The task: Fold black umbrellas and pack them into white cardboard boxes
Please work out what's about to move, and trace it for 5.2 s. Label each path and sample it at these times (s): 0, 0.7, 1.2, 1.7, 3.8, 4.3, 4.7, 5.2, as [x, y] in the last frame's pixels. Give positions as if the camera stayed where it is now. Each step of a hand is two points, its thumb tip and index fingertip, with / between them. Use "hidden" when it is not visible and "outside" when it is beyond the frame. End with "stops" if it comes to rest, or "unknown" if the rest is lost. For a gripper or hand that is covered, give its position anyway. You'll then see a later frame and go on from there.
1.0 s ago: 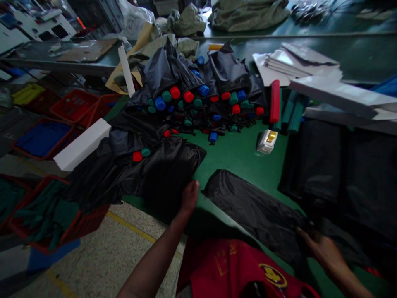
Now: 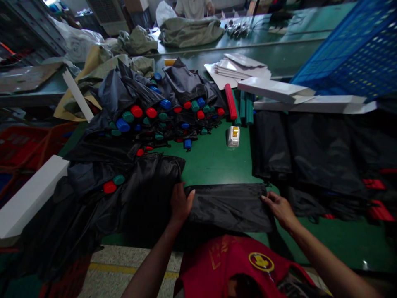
black umbrella in drawstring sleeve: [228, 207] [236, 209] [233, 210] [229, 209] hidden hidden hidden [237, 203]
long white cardboard box: [273, 90] [273, 90] [273, 90] [273, 90] [273, 90] [273, 90] [259, 40] [197, 150]
left hand: [194, 190]/[190, 184] [217, 202]/[219, 200] [209, 198]/[209, 203] [218, 216]/[211, 204] [273, 79]/[268, 86] [268, 78]/[254, 78] [246, 40]/[232, 31] [171, 159]/[160, 155]
right hand: [261, 196]/[267, 203] [258, 190]/[256, 193] [250, 186]/[255, 195] [234, 218]/[228, 199] unknown

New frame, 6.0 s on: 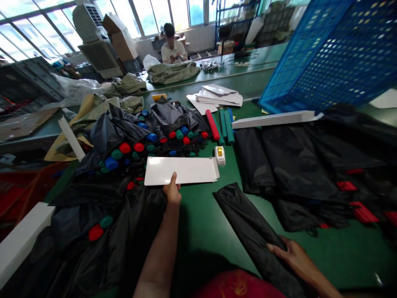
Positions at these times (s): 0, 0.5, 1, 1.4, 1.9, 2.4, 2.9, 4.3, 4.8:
black umbrella in drawstring sleeve: [256, 236] [259, 242] [260, 243] [261, 243] [264, 239] [260, 235] [246, 227] [241, 210] [236, 210]
long white cardboard box: [181, 171] [172, 185] [182, 193] [187, 185] [187, 187] [186, 186] [179, 184] [183, 185] [184, 188]
left hand: [174, 172]/[174, 176] [173, 191]/[168, 188] [174, 194]/[172, 197] [179, 183]/[178, 184] [178, 184]/[179, 189] [218, 189]/[218, 184] [218, 185]/[214, 190] [161, 175]/[152, 176] [164, 175]/[154, 177]
right hand: [268, 242]/[267, 246] [272, 251]/[270, 249] [271, 250]/[271, 253] [270, 251]/[270, 250] [272, 238]/[276, 238] [268, 238]/[271, 239] [252, 224]/[258, 223] [228, 221]/[222, 198] [221, 219]/[219, 195]

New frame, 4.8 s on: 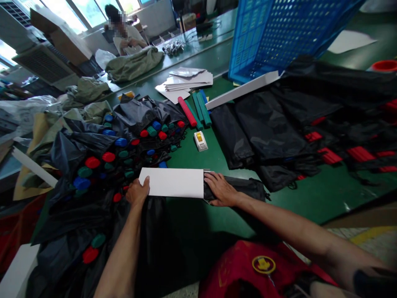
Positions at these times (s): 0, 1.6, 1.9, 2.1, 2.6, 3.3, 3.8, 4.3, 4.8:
black umbrella in drawstring sleeve: [223, 189] [173, 144] [164, 157] [140, 147] [156, 136] [158, 135] [162, 130] [139, 136] [142, 127]
long white cardboard box: [172, 183] [183, 162] [162, 176] [149, 170] [167, 151] [162, 152] [173, 150] [156, 155] [164, 157]
left hand: [148, 177]/[139, 182] [168, 191]/[170, 189] unknown
right hand: [211, 201]/[205, 180] [168, 166]/[166, 143] [142, 176]/[140, 166] [122, 176]/[126, 169] [142, 155]/[140, 147] [158, 138]/[165, 125] [159, 142]/[169, 130] [142, 131]/[156, 131] [158, 124]/[162, 123]

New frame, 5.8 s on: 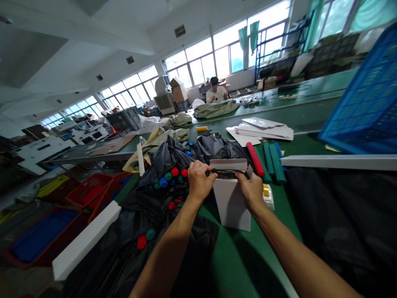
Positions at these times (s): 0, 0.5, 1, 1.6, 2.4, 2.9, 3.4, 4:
left hand: [214, 172]/[212, 170] [214, 172]/[211, 174] [213, 171]/[214, 173] [212, 171]/[215, 173] [212, 172]/[214, 170] [214, 173]/[213, 180] [206, 170]/[209, 162] [216, 170]/[217, 165]
right hand: [237, 172]/[237, 169] [237, 172]/[236, 170] [237, 171]/[236, 170] [237, 171]/[236, 168] [236, 170]/[236, 169] [236, 169]/[235, 167] [237, 172]/[235, 170] [254, 163]/[236, 164]

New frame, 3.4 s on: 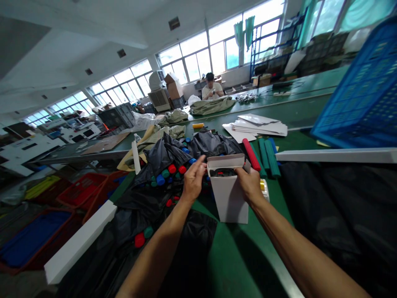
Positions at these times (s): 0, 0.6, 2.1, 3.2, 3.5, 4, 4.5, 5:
long white cardboard box: [230, 194] [231, 191] [228, 187] [225, 183] [224, 181] [223, 179] [226, 176] [224, 173]
left hand: [204, 166]/[207, 157] [214, 165]/[214, 160] [215, 162]/[215, 160] [220, 165]/[216, 160] [220, 164]/[216, 162] [218, 165]/[217, 164] [218, 167]/[216, 169] [215, 167]/[213, 170]
right hand: [235, 167]/[233, 165] [252, 157]/[234, 159] [231, 162]/[233, 158] [234, 161]/[232, 159] [232, 161]/[230, 158] [223, 167]/[218, 162] [225, 164]/[226, 166] [272, 172]/[266, 169]

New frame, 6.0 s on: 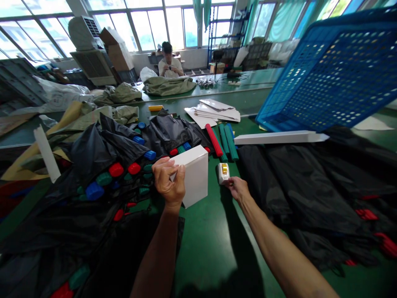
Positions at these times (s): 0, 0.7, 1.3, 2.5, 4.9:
long white cardboard box: [191, 175] [192, 175] [193, 176] [193, 178] outside
left hand: [182, 168]/[179, 170] [182, 168]/[179, 170] [183, 171]/[179, 176] [184, 176]/[192, 159] unknown
right hand: [226, 176]/[231, 179] [220, 189]/[226, 190] [191, 166]/[197, 176] [191, 168]/[197, 179] [202, 218]/[209, 226]

